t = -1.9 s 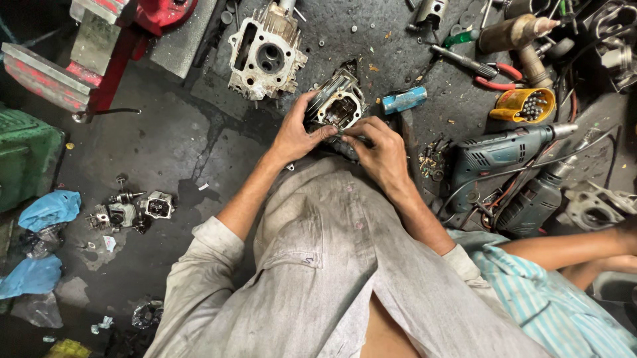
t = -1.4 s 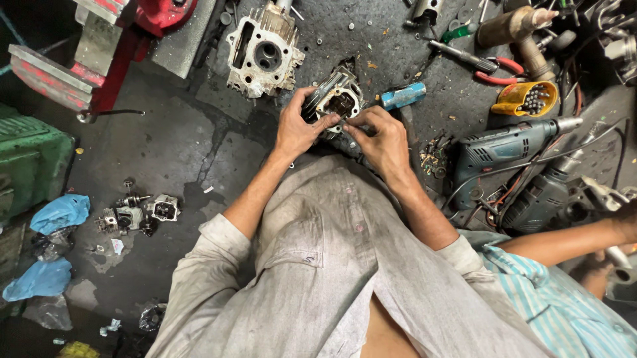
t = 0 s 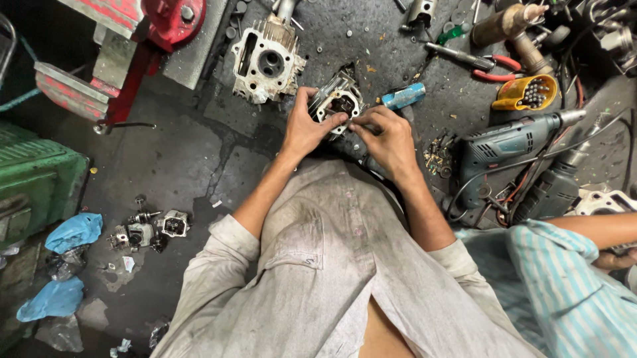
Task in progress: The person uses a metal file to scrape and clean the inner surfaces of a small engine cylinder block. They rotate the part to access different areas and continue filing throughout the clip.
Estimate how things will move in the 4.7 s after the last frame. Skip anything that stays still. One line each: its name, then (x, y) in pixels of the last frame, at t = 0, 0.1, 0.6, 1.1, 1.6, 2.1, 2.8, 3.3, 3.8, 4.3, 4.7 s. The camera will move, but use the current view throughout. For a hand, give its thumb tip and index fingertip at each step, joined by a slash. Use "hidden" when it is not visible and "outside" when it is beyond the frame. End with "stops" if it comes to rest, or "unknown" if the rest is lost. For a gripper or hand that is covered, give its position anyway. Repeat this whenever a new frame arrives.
flat metal file: (360, 124) (356, 127) (359, 125) (353, 130) (352, 129) (352, 130) (354, 128) (350, 130) stops
left hand: (351, 113)/(322, 92) (348, 118)/(321, 86) (350, 116)/(320, 90) (344, 125)/(319, 90) (342, 125)/(323, 93) (342, 125)/(322, 95) (345, 119)/(321, 96) (339, 124)/(321, 98) stops
right hand: (351, 126)/(356, 119) (349, 132)/(354, 124) (350, 128)/(355, 120) (347, 134)/(352, 127) (344, 134)/(349, 126) (346, 135)/(351, 128) (347, 132)/(354, 126) (343, 134)/(350, 128) (340, 135)/(345, 129) (340, 135)/(346, 130) (342, 134)/(350, 131)

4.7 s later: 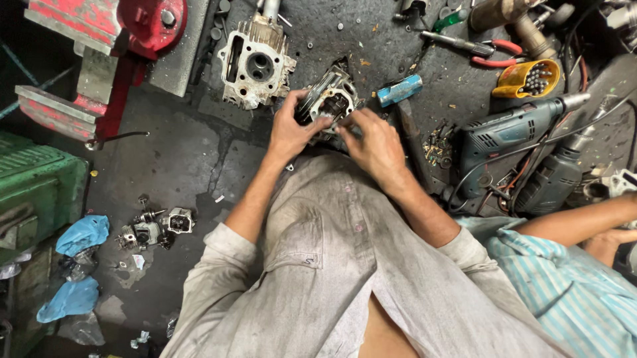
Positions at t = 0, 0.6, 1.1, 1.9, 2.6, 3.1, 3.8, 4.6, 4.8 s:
flat metal file: (344, 124) (349, 115) (346, 120) (347, 121) (345, 118) (344, 118) (349, 111) (351, 113) (356, 107)
left hand: (336, 118)/(312, 91) (336, 107)/(309, 88) (335, 116)/(314, 89) (338, 118)/(312, 90) (337, 111)/(310, 85) (335, 114)/(311, 80) (344, 107)/(321, 62) (341, 110)/(317, 68) (347, 98)/(318, 69)
right hand: (338, 130)/(346, 126) (343, 122)/(348, 116) (339, 127)/(342, 119) (340, 127)/(347, 122) (337, 124)/(343, 119) (340, 125)/(346, 118) (343, 117)/(350, 111) (344, 116)/(353, 112) (350, 106)/(359, 105)

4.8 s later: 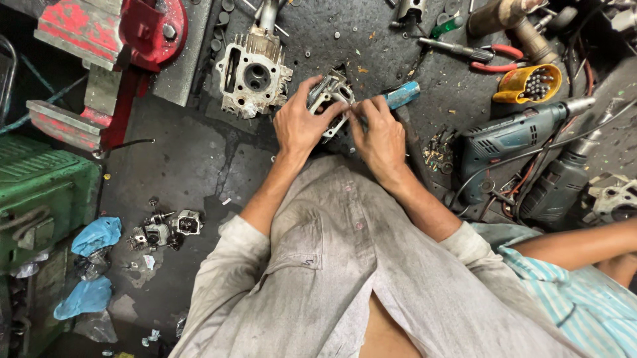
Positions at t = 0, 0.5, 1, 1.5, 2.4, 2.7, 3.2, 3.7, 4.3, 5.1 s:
left hand: (347, 104)/(318, 75) (343, 118)/(313, 72) (347, 111)/(318, 75) (350, 115)/(321, 77) (348, 104)/(320, 71) (346, 102)/(318, 70) (346, 98)/(317, 69) (344, 98)/(314, 68) (349, 103)/(318, 69) (342, 105)/(319, 71)
right hand: (349, 112)/(359, 111) (342, 124)/(351, 121) (346, 122)/(354, 117) (343, 123)/(353, 118) (348, 113)/(357, 108) (349, 112)/(358, 107) (348, 109)/(357, 105) (347, 110)/(355, 104) (348, 114)/(354, 107) (345, 114)/(353, 111)

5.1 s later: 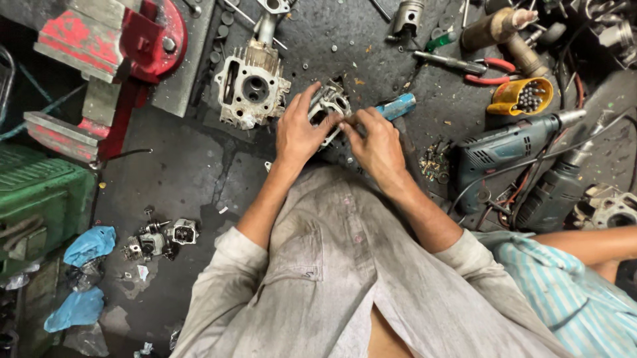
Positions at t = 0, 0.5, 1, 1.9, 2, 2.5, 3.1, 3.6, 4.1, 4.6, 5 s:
small engine cylinder head with curved pipe: (329, 108) (330, 107) (327, 104) (329, 107) (328, 103) (323, 117) (343, 119) (335, 129) (331, 107) (336, 102) (336, 115)
flat metal file: (350, 123) (354, 120) (352, 118) (352, 124) (353, 118) (403, 104) (415, 110) (397, 116) (422, 115) (411, 103) (373, 126)
left hand: (339, 117)/(316, 83) (342, 112)/(313, 82) (339, 109)/(311, 82) (345, 116)/(322, 82) (339, 107)/(314, 80) (329, 151)/(295, 99) (326, 128)/(317, 104) (329, 133)/(326, 80) (382, 50)/(389, 18) (339, 132)/(328, 81) (329, 141)/(349, 90)
right hand: (342, 125)/(350, 122) (346, 124)/(354, 120) (342, 124)/(350, 119) (341, 124)/(349, 119) (344, 121)/(352, 116) (392, 99)/(397, 96) (419, 127)/(421, 125) (391, 127)/(396, 119) (414, 122)/(408, 121) (402, 110)/(406, 103) (371, 132)/(376, 122)

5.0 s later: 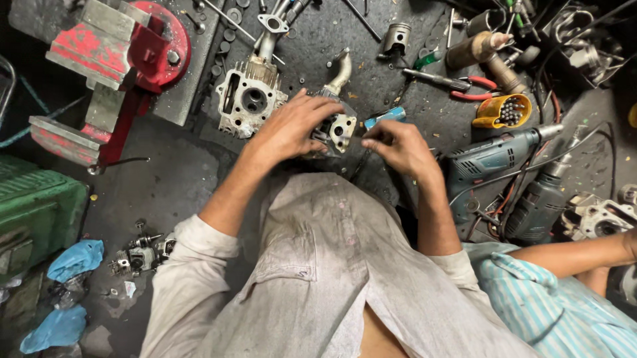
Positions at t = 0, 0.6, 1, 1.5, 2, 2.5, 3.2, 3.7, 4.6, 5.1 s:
small engine cylinder head with curved pipe: (330, 127) (333, 129) (334, 127) (332, 129) (329, 131) (329, 130) (332, 131) (331, 130) (324, 127) (318, 124)
flat metal file: (366, 138) (354, 126) (358, 128) (351, 151) (355, 145) (354, 135) (342, 138) (356, 137) (360, 135) (352, 141)
left hand: (324, 152)/(343, 104) (327, 153)/(333, 96) (327, 155)/(333, 98) (323, 158)/(331, 95) (316, 161)/(330, 93) (316, 161)/(329, 95) (326, 153)/(326, 88) (322, 156)/(326, 88) (321, 155)/(310, 78) (336, 79)/(311, 56)
right hand: (364, 144)/(369, 135) (354, 138)/(356, 129) (356, 139)/(359, 130) (357, 156)/(365, 147) (361, 149)/(371, 144) (360, 142)/(374, 140) (349, 145)/(359, 142) (355, 139)/(366, 142) (361, 136)/(369, 134) (349, 143)/(361, 141)

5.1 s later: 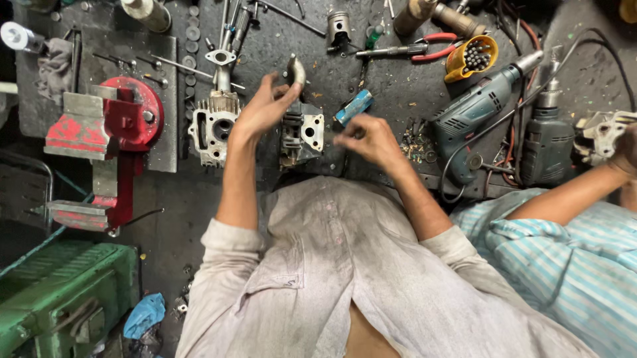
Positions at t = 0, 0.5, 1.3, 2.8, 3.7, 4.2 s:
small engine cylinder head with curved pipe: (303, 131) (301, 151) (315, 114) (311, 122) (307, 109) (357, 113)
flat metal file: (338, 137) (362, 132) (368, 119) (380, 98) (412, 95) (376, 131)
left hand: (302, 85)/(276, 72) (310, 84)/(305, 90) (226, 61)/(245, 95) (314, 163)/(276, 146) (312, 140)/(274, 120) (347, 141)/(316, 102)
right hand: (336, 140)/(348, 134) (367, 140)/(376, 138) (371, 125)/(378, 123) (365, 99)/(375, 90) (400, 94)/(420, 91) (384, 140)/(388, 126)

